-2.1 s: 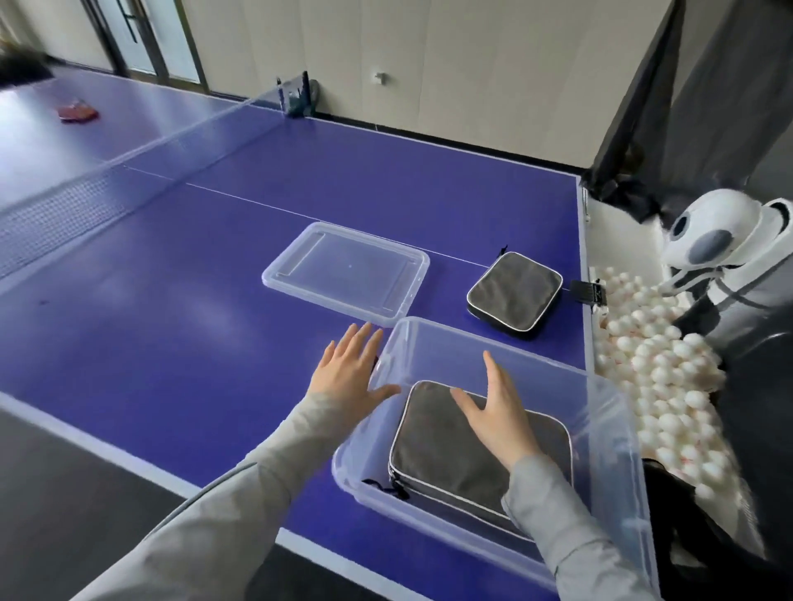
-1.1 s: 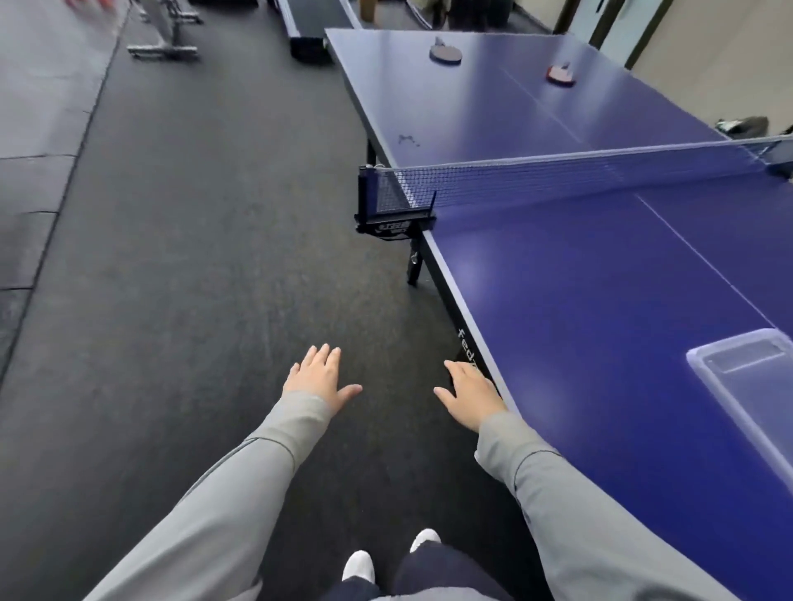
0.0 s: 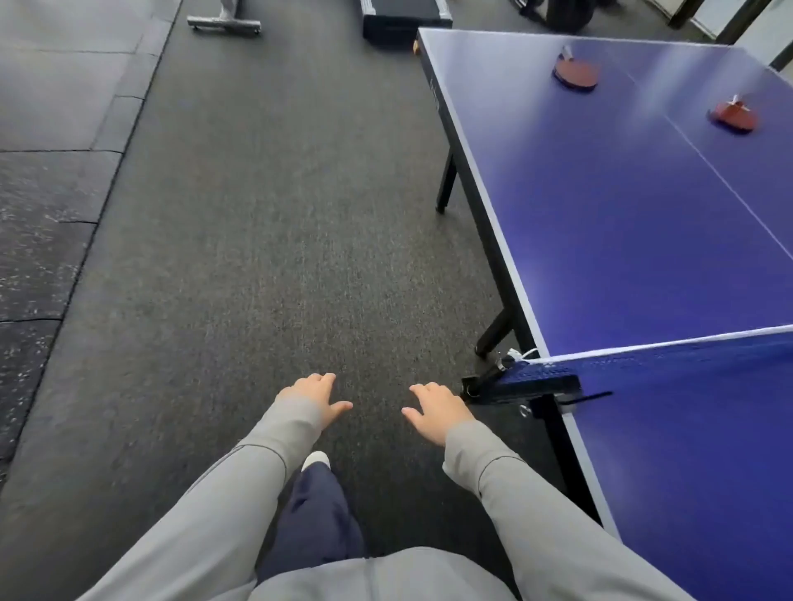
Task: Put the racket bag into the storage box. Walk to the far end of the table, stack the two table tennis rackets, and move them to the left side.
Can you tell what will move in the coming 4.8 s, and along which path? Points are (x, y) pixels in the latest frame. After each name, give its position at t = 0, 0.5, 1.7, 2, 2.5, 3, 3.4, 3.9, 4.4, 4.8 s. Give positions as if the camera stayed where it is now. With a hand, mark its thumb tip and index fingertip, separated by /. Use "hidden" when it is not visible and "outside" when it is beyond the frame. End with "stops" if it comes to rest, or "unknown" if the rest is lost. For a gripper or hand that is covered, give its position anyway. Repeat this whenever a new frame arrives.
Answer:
left hand: (352, 398)/(331, 371) (318, 278)/(307, 266) (336, 63)/(329, 64) (345, 44)/(339, 45) (357, 6)/(350, 5) outside outside outside outside/(530, 2) (564, 5)/(572, 17)
right hand: (404, 406)/(412, 385) (370, 283)/(383, 278) (380, 77)/(389, 84) (387, 54)/(395, 62) (388, 19)/(394, 28) outside/(399, 5) (423, 1)/(428, 14) (464, 9)/(468, 22) outside/(530, 10) (564, 9)/(565, 21)

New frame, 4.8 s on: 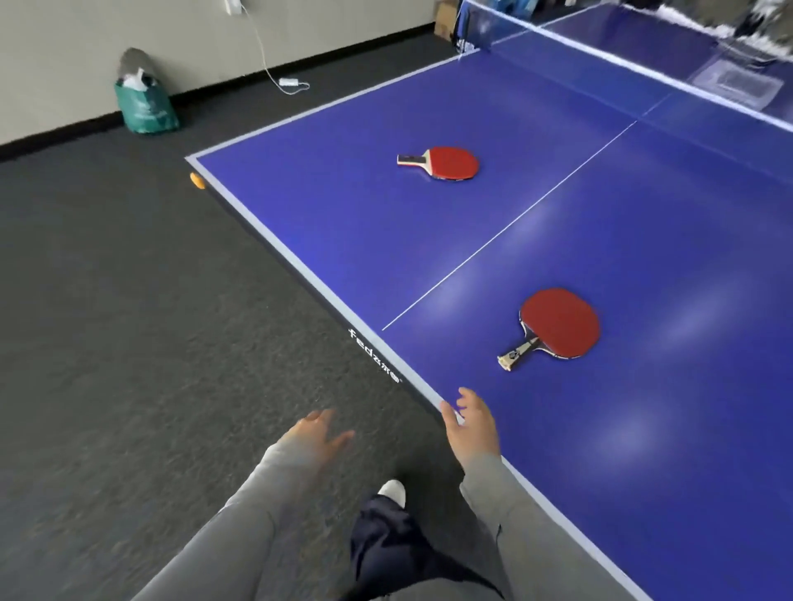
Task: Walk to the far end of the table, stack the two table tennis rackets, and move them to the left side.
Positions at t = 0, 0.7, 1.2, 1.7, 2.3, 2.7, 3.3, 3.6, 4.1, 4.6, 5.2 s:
red racket with black handle: (556, 326) (555, 324) (548, 314) (546, 275) (533, 263) (525, 269) (514, 288) (499, 284) (463, 255) (449, 252) (449, 250)
red racket with pale wood neck and red-striped handle: (447, 164) (447, 164) (447, 164) (441, 161) (444, 167) (438, 195) (438, 264) (441, 263) (424, 260) (415, 261) (416, 259)
left hand: (352, 431)/(334, 409) (400, 309)/(396, 297) (397, 216)/(398, 205) (406, 171)/(399, 154) (413, 174)/(412, 173) (407, 212)/(405, 209) (415, 293)/(408, 286) (409, 312)/(415, 293) (393, 313)/(414, 295) (395, 311)/(415, 293) (400, 309)/(418, 293)
right hand: (445, 402)/(460, 389) (498, 343)/(528, 358) (495, 333)/(511, 342) (490, 290)/(502, 298) (480, 279)/(492, 285) (472, 288)/(485, 293) (466, 321)/(483, 320) (456, 318)/(471, 316) (425, 285)/(439, 286) (409, 278)/(424, 283) (406, 278)/(425, 280)

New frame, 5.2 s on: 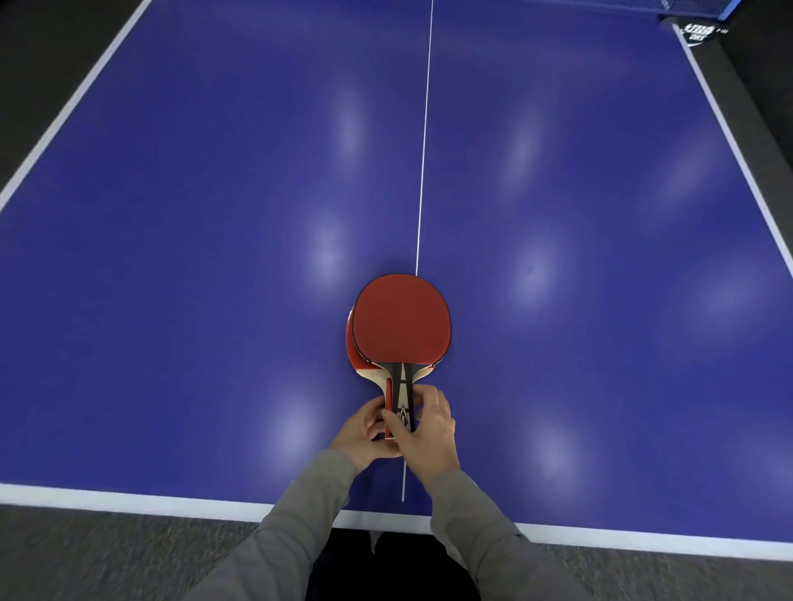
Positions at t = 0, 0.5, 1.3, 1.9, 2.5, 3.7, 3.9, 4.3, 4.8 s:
red racket with black handle: (401, 326) (396, 327) (398, 324) (398, 324) (416, 312) outside outside outside outside
red racket with pale wood neck and red-striped handle: (361, 354) (367, 368) (373, 364) (362, 350) (361, 332) outside outside outside outside
left hand: (403, 451)/(400, 403) (401, 450)/(398, 403) (424, 406)/(394, 401) (391, 411)/(379, 399) (384, 400)/(375, 388) outside outside outside outside
right hand: (383, 409)/(403, 390) (377, 414)/(397, 392) (476, 415)/(492, 398) (496, 436)/(512, 417) (488, 471)/(513, 442) outside outside outside outside

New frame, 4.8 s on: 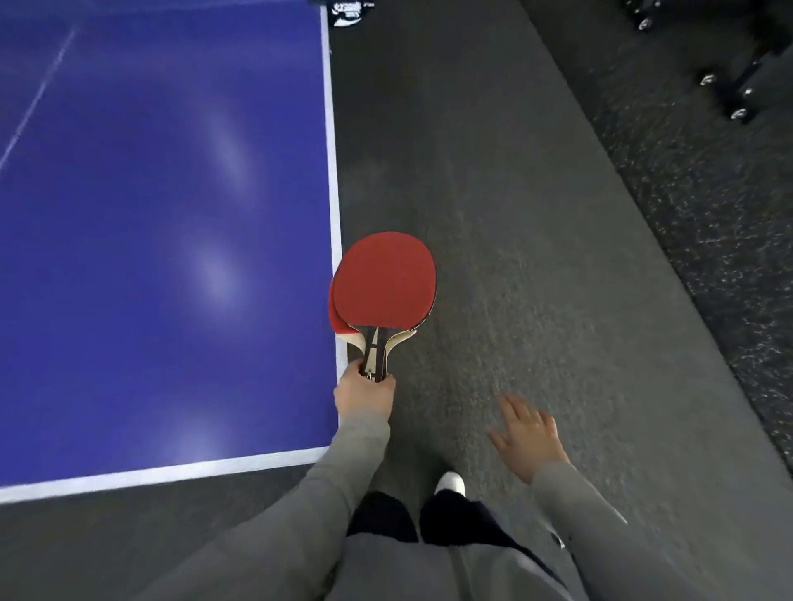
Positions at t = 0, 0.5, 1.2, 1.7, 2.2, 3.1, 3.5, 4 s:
red racket with black handle: (384, 288) (372, 214) (392, 120) (435, 58) (450, 3) outside outside outside
red racket with pale wood neck and red-striped handle: (342, 325) (344, 253) (372, 145) (418, 77) (431, 22) outside outside outside
left hand: (387, 372)/(376, 365) (390, 283)/(384, 281) (409, 164)/(405, 161) (455, 92)/(450, 91) (459, 32)/(451, 36) outside outside outside
right hand: (487, 423)/(499, 388) (487, 304)/(488, 280) (489, 186)/(489, 183) (520, 110)/(519, 117) (511, 52)/(516, 62) outside outside outside

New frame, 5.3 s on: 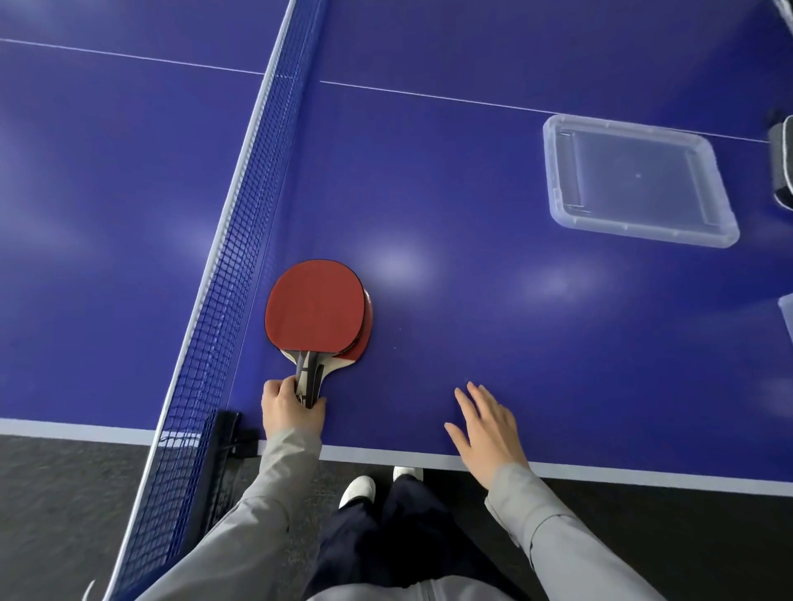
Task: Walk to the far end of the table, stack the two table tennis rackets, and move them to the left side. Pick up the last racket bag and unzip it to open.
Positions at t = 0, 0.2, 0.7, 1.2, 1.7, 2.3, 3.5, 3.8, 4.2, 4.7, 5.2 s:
gray racket bag with white piping: (784, 161) (784, 161) (784, 161) (784, 161) (784, 161) (784, 161) (784, 161) (784, 161) (784, 161) outside outside
left hand: (324, 404)/(303, 394) (332, 403)/(298, 379) (401, 425)/(386, 362) (569, 449)/(563, 392) outside outside outside outside outside outside outside
right hand: (449, 418)/(458, 384) (447, 419)/(457, 385) (470, 427)/(487, 392) (633, 491)/(661, 462) outside outside outside outside outside outside outside

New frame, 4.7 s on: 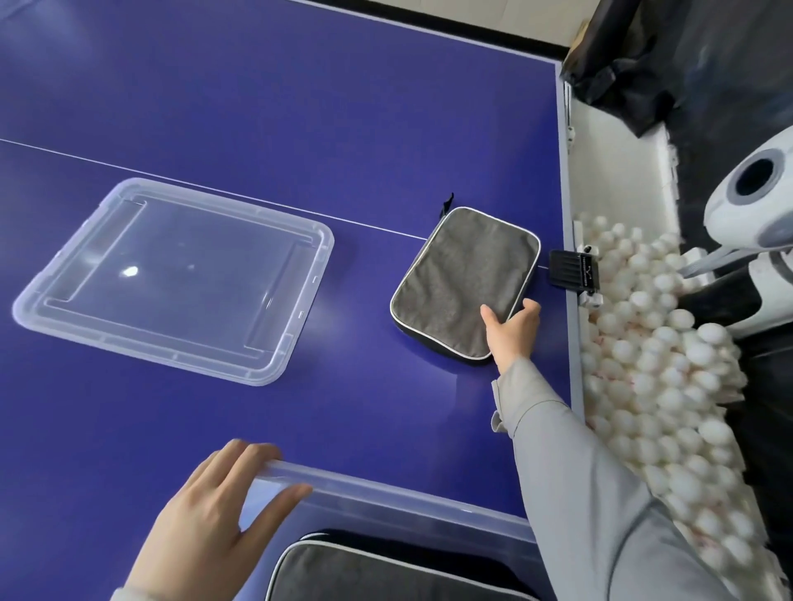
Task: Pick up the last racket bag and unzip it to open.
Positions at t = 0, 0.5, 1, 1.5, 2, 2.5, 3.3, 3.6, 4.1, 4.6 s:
gray racket bag with white piping: (466, 284) (473, 293) (448, 431) outside outside outside outside outside outside outside
left hand: (307, 482)/(288, 469) (315, 486)/(281, 459) (234, 451)/(234, 428) outside unknown
right hand: (483, 308)/(519, 304) (501, 302)/(541, 284) (523, 436)/(608, 408) outside outside unknown

